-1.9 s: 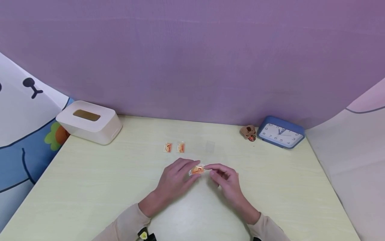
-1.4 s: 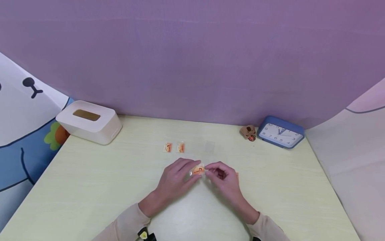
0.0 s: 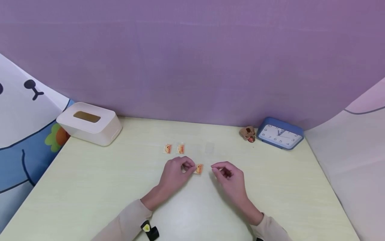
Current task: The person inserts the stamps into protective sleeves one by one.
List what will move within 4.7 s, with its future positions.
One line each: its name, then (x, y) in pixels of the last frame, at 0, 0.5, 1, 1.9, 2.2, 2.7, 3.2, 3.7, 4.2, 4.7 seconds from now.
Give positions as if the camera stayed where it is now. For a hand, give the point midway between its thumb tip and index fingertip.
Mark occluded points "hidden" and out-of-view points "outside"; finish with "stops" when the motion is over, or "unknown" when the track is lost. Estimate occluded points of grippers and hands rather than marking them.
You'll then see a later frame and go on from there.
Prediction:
orange and white stamp: (199, 169) (195, 161) (195, 153) (193, 150) stops
clear plastic stamp sleeve: (199, 169) (195, 161) (195, 153) (193, 150) stops
left hand: (195, 168) (191, 160) (189, 152) (190, 146) (191, 149) (191, 149) (191, 149) (190, 149) (195, 149) (197, 149)
right hand: (211, 169) (220, 169) (220, 169) (220, 169) (220, 169) (220, 169) (221, 168) (227, 169) (232, 168) (233, 176)

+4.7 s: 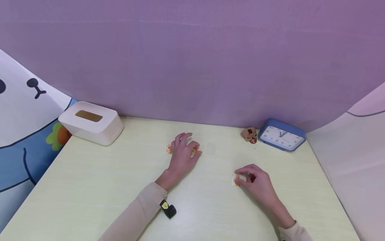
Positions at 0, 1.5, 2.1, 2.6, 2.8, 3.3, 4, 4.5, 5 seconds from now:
orange and white stamp: (236, 181) (233, 176) (232, 176) (229, 177) (227, 178) (222, 177) (215, 170) (213, 171) (210, 175)
clear plastic stamp sleeve: (211, 149) (211, 160) (203, 168) (199, 174) (198, 173) (201, 173) (202, 171) (202, 172) (203, 175)
left hand: (199, 150) (207, 162) (197, 174) (196, 174) (196, 174) (197, 175) (198, 177) stops
right hand: (235, 177) (234, 174) (234, 174) (231, 176) (229, 176) (225, 176) (219, 171) (217, 172) (214, 175)

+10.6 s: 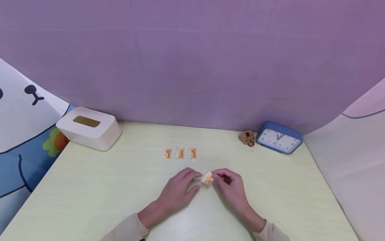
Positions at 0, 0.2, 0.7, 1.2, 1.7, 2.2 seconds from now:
orange and white stamp: (208, 179) (210, 175) (209, 169) (207, 158) (206, 154) (206, 155)
clear plastic stamp sleeve: (207, 179) (209, 176) (209, 169) (207, 159) (206, 154) (206, 155)
left hand: (201, 183) (197, 188) (194, 198) stops
right hand: (211, 175) (212, 172) (210, 164) (208, 154) (206, 150) (206, 150)

